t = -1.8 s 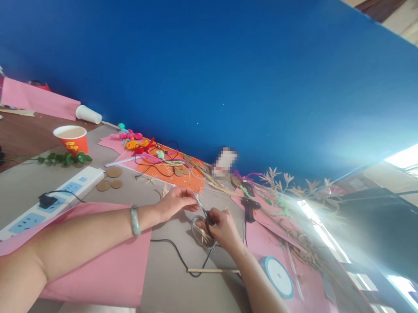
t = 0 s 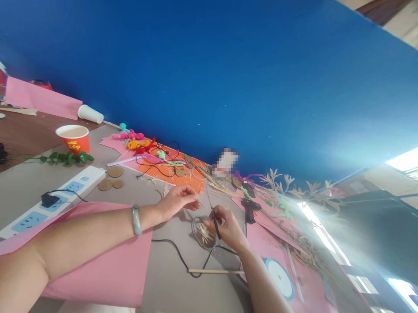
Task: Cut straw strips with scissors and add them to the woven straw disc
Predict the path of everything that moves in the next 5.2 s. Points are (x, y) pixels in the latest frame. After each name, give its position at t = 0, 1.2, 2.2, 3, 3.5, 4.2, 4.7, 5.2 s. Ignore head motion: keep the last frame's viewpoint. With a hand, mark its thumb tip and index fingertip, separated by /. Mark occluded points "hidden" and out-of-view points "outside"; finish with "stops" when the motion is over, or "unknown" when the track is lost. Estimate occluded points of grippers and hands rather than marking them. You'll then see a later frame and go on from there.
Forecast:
black-handled scissors: (214, 214) (210, 214) (218, 210) (223, 207) stops
large pink paper sheet: (91, 256) (91, 256) (91, 256) (91, 256) (91, 256) (91, 256) (71, 243) (52, 257)
short straw strip: (199, 199) (197, 196) (199, 199) (202, 222) (199, 227) hidden hidden hidden
left hand: (200, 196)/(195, 197) (198, 193)/(192, 194) (199, 195)/(194, 196) (198, 228)/(202, 220) (192, 234)/(186, 232) (197, 229)/(198, 232) (180, 187)/(180, 189) (128, 270)/(134, 256)
right hand: (206, 221)/(214, 223) (207, 221)/(217, 225) (210, 211)/(222, 220) (214, 207)/(227, 217) stops

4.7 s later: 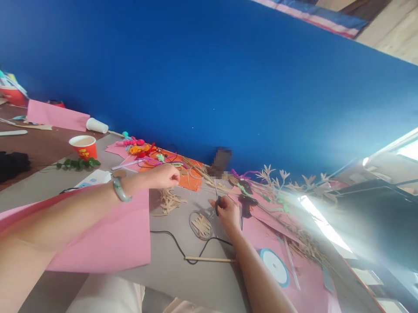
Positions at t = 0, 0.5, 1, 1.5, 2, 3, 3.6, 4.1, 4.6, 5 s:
large pink paper sheet: (85, 228) (69, 245) (78, 250) (58, 251) (64, 256) (91, 228) (88, 233) (91, 236) (94, 237) (94, 237)
short straw strip: hidden hidden hidden hidden hidden hidden hidden hidden (182, 203) (193, 197)
left hand: (176, 184)/(177, 186) (132, 258)/(136, 244) (137, 260)/(133, 255) (130, 266)/(141, 261) (138, 212)/(144, 216) (150, 208)/(155, 210) (157, 212)/(158, 214) (160, 214)/(162, 215) (176, 208)/(176, 207) (197, 198)/(193, 198)

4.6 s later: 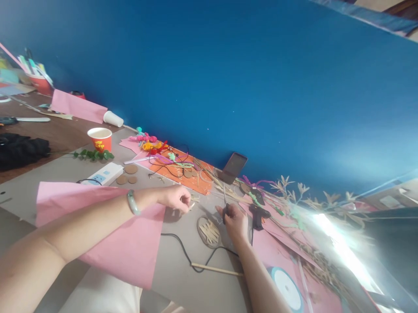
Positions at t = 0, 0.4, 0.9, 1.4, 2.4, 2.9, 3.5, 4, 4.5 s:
black-handled scissors: (226, 207) (227, 207) (220, 212) (218, 215) (214, 216) (215, 216) (222, 212) (220, 213) (214, 215)
short straw strip: (191, 206) (204, 201) (203, 203) (204, 206) (206, 206) (206, 205) (201, 209) (206, 206) (206, 205)
left hand: (185, 211)/(185, 210) (208, 203)/(203, 202) (205, 198)/(201, 200) (207, 199)/(205, 202) (208, 200)/(205, 204) (208, 199)/(204, 204) (204, 202)/(198, 201) (206, 201)/(203, 196) (206, 202)/(204, 199)
right hand: (219, 206)/(230, 218) (220, 207)/(231, 217) (214, 217)/(224, 223) (212, 222)/(221, 226) (208, 221)/(222, 227) (209, 219)/(221, 228) (213, 213)/(222, 223) (211, 214)/(222, 224) (208, 220)/(220, 226)

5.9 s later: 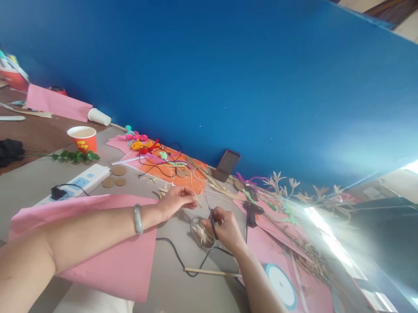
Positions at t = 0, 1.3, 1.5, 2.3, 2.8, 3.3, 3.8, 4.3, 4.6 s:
black-handled scissors: (212, 215) (210, 216) (214, 214) (224, 212) (225, 212) (216, 212) (210, 216) stops
short straw strip: (198, 203) (197, 198) (197, 196) (202, 210) (204, 212) (198, 203) (195, 198) (194, 196) (193, 195)
left hand: (199, 198)/(194, 197) (198, 196)/(192, 194) (198, 197)/(191, 195) (201, 208)/(195, 206) (203, 214)/(201, 203) (203, 205)/(199, 207) (199, 201)/(195, 202) stops
right hand: (204, 219)/(212, 224) (205, 220)/(217, 228) (207, 217)/(219, 226) (208, 213)/(213, 215) (209, 214)/(215, 214) (209, 217)/(215, 219) (208, 223)/(217, 227) stops

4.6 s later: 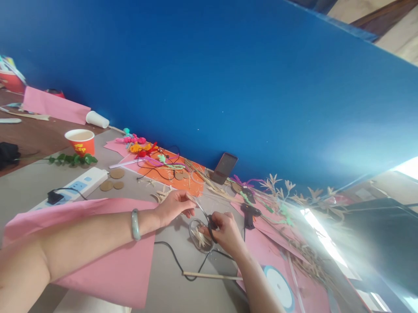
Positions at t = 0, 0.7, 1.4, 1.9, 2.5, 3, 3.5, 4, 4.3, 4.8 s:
black-handled scissors: (208, 217) (209, 219) (208, 216) (208, 217) (208, 217) (211, 214) (214, 214) (217, 212) stops
short straw strip: (191, 198) (191, 198) (193, 200) (192, 200) (192, 200) (194, 202) (193, 200) (199, 230) hidden hidden
left hand: (198, 204)/(194, 207) (198, 204)/(193, 207) (196, 200)/(194, 205) (194, 202)/(194, 206) (194, 203)/(193, 206) (196, 200)/(195, 205) (194, 203)/(186, 203) (192, 232)/(195, 237) (188, 218)/(192, 221) (182, 199)/(181, 202)
right hand: (206, 226)/(215, 231) (206, 224)/(217, 231) (206, 223)/(216, 228) (207, 224)/(216, 229) (206, 224)/(217, 230) (207, 220)/(218, 227) (207, 217)/(217, 224) (209, 212)/(221, 221) stops

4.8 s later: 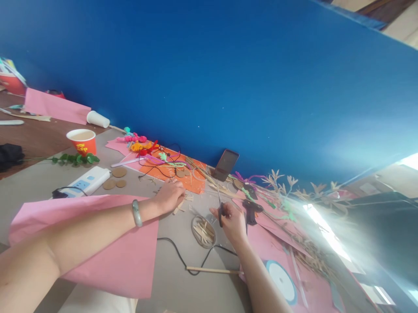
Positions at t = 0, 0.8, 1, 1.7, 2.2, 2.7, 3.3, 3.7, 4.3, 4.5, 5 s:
black-handled scissors: (220, 207) (211, 213) (210, 213) (209, 215) (209, 215) (209, 216) (209, 216) (212, 212) stops
short straw strip: (185, 197) (198, 199) (200, 203) stops
left hand: (184, 196)/(183, 199) (200, 201)/(197, 202) (201, 204)/(198, 204) (201, 205)/(198, 206) (201, 205)/(198, 206) (201, 205)/(198, 205) (202, 206)/(199, 207) (197, 203)/(192, 203) (200, 203)/(192, 201) stops
right hand: (213, 208)/(223, 217) (205, 220)/(213, 224) (203, 221)/(213, 225) (203, 221)/(213, 227) (204, 220)/(215, 227) (202, 223)/(212, 227) (203, 222)/(214, 228) (205, 217)/(217, 225) stops

